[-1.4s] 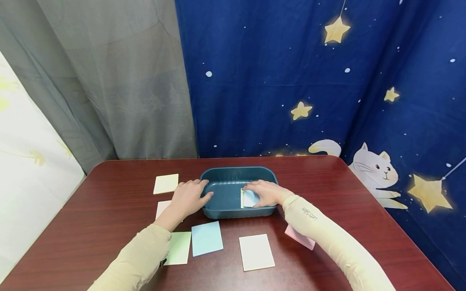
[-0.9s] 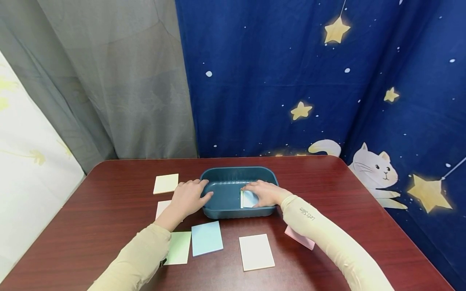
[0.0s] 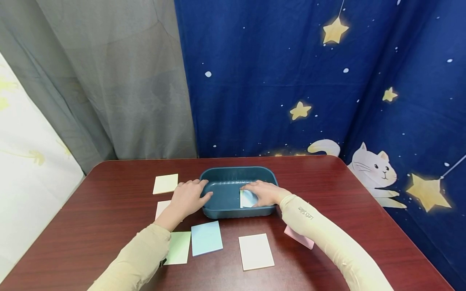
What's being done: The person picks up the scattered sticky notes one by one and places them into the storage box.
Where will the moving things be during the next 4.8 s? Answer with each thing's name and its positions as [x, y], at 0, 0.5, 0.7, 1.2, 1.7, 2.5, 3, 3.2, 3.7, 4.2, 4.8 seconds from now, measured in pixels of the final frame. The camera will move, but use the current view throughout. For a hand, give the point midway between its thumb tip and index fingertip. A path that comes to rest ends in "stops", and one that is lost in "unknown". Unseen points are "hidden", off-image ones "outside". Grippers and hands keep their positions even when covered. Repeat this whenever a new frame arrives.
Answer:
right hand: [241, 199] [243, 195] [246, 192] [253, 188] [259, 182] [272, 185] [277, 189] [278, 192] [281, 198] [282, 205] [286, 214]

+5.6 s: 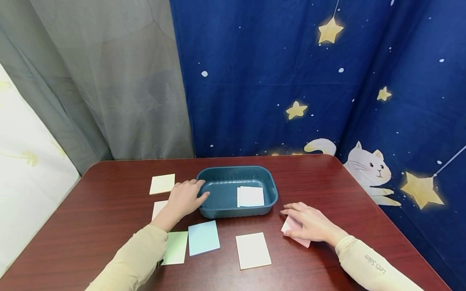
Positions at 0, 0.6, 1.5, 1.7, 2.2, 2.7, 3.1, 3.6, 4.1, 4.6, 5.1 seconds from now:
pink sticky note pad: [298, 229] [298, 229] [298, 229] [298, 229] [299, 230] [300, 230] [299, 225] [301, 214] [298, 200] [290, 189] [282, 183]
right hand: [279, 223] [281, 226] [284, 225] [283, 225] [284, 227] [287, 229] [285, 226] [288, 212] [287, 198] [280, 189] [272, 183]

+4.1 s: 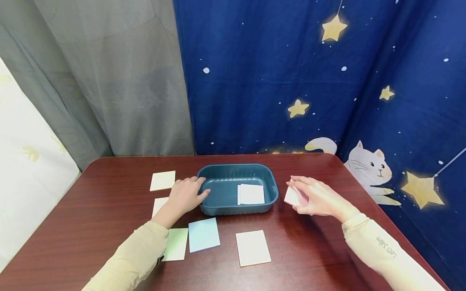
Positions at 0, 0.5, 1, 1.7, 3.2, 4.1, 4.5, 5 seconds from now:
pink sticky note pad: [299, 198] [291, 187] [283, 180] [273, 177] [252, 187] [251, 193] stops
right hand: [288, 196] [281, 187] [273, 181] [263, 177] [242, 189] [240, 195] stops

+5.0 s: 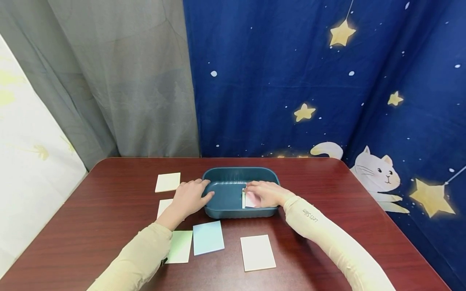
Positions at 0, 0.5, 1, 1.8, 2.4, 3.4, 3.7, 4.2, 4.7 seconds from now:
right hand: [244, 199] [244, 198] [244, 198] [248, 192] [251, 193] [254, 201] [255, 207] [255, 221] [253, 235]

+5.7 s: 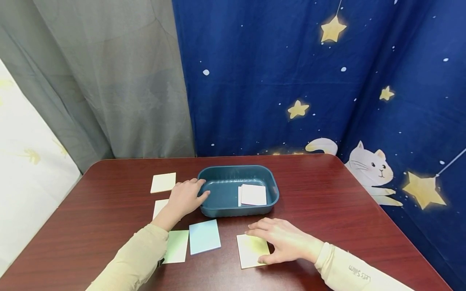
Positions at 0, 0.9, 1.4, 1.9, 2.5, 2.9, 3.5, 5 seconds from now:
pale yellow sticky note pad: [254, 250] [254, 250] [254, 250] [255, 250] [256, 250] [256, 251] [258, 252] [259, 217]
right hand: [248, 248] [249, 256] [248, 255] [247, 256] [248, 257] [247, 258] [250, 261] [251, 223]

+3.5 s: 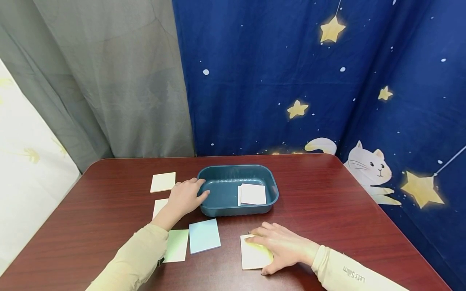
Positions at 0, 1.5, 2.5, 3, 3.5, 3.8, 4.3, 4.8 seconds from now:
pale yellow sticky note pad: [258, 251] [259, 216] [258, 191] [257, 185] [256, 183] [256, 182] [255, 186] [253, 188]
right hand: [250, 260] [251, 223] [250, 198] [250, 191] [249, 188] [248, 187] [247, 190] [245, 192]

